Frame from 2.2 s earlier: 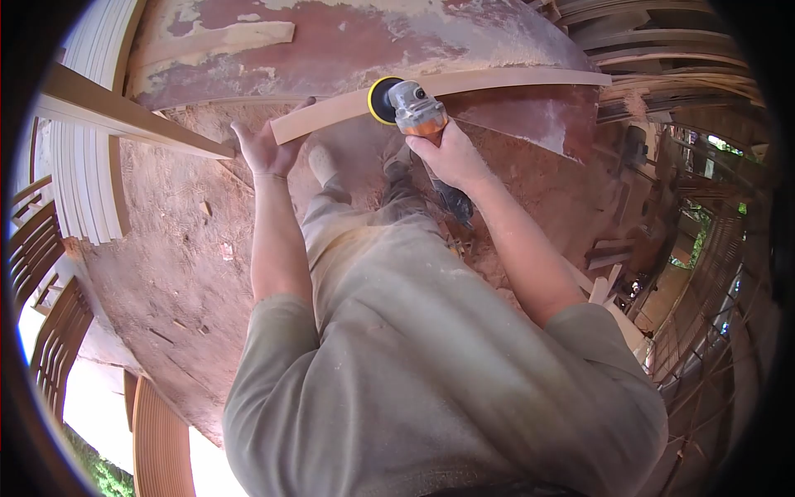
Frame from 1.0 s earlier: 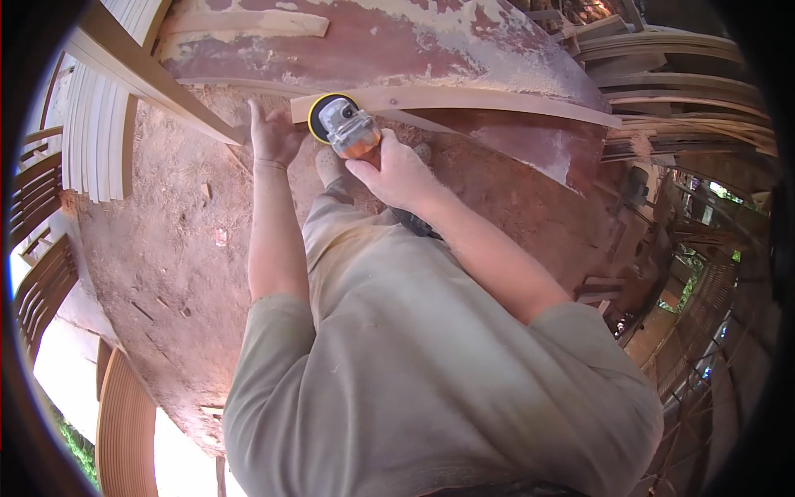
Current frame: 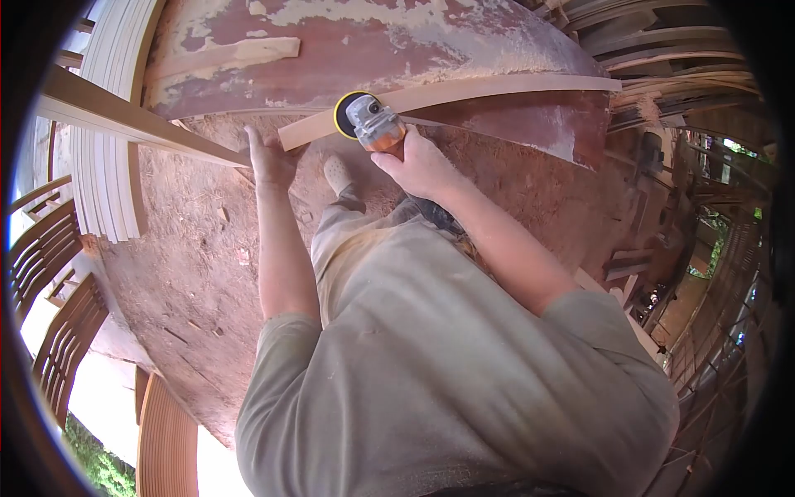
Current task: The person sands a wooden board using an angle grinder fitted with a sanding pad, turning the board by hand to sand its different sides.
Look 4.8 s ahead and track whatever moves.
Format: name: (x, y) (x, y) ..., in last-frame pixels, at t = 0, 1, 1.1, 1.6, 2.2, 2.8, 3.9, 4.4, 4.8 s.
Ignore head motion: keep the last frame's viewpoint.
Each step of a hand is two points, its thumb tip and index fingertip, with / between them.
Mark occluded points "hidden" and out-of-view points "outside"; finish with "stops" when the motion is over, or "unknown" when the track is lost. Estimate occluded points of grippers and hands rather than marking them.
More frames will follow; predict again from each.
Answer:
angle grinder with yellow sanding pad: (383, 134) (360, 144) (363, 149) (319, 166) (411, 131) (421, 129) (308, 169) (358, 162) (415, 150)
long curved wooden board: (437, 92) (433, 95) (430, 98) (435, 97) (446, 93) (445, 101) (383, 110) (403, 108) (390, 113)
left hand: (245, 129)/(295, 123) (237, 146)/(285, 123) (238, 147)/(286, 124) (244, 150)/(292, 126) (242, 142)/(300, 124) (253, 135)/(300, 128) (200, 196)/(221, 156) (199, 202)/(221, 161) (201, 202)/(223, 164)
right hand: (377, 156)/(398, 137) (356, 171)/(376, 152) (357, 174)/(378, 154) (325, 187)/(345, 165) (402, 151)/(423, 134) (411, 149)/(431, 138) (309, 194)/(331, 169) (356, 189)/(378, 165) (405, 170)/(426, 151)

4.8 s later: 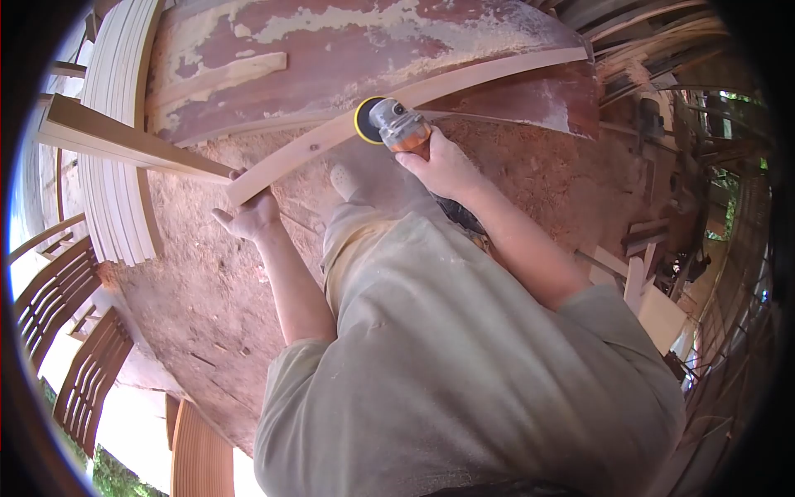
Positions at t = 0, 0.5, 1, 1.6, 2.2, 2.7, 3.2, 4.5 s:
angle grinder with yellow sanding pad: (410, 135) (320, 164) (395, 126) (512, 93) (570, 73) (601, 80) (597, 104) (547, 85)
long curved wooden board: (383, 108) (378, 111) (380, 105) (382, 113) (391, 111) (373, 122) (435, 80) (475, 78)
left hand: (213, 214)/(230, 175) (213, 210)/(234, 173) (179, 222)/(204, 197) (181, 214)/(192, 221) (168, 214)/(169, 220) (198, 271)/(199, 273) (251, 106)/(257, 107) (407, 59)/(392, 73)
right hand: (402, 154)/(421, 136) (325, 189)/(344, 165) (392, 150)/(409, 133) (506, 101)/(512, 94) (568, 76)/(567, 74) (598, 73)/(591, 80) (595, 99)/(590, 99) (547, 92)/(549, 95)

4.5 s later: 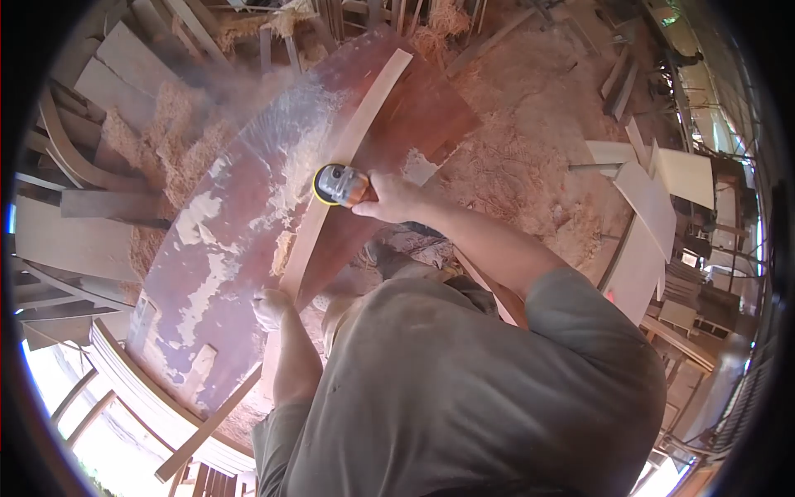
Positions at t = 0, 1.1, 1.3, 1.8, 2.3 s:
angle grinder with yellow sanding pad: (355, 190) (403, 93) (365, 152) (330, 238) (426, 78)
long curved wooden board: (313, 219) (316, 229) (309, 238) (303, 249) (317, 226)
right hand: (357, 210)/(370, 187) (392, 108)/(409, 102) (358, 173)/(375, 151) (335, 257)/(349, 228) (416, 91)/(429, 89)

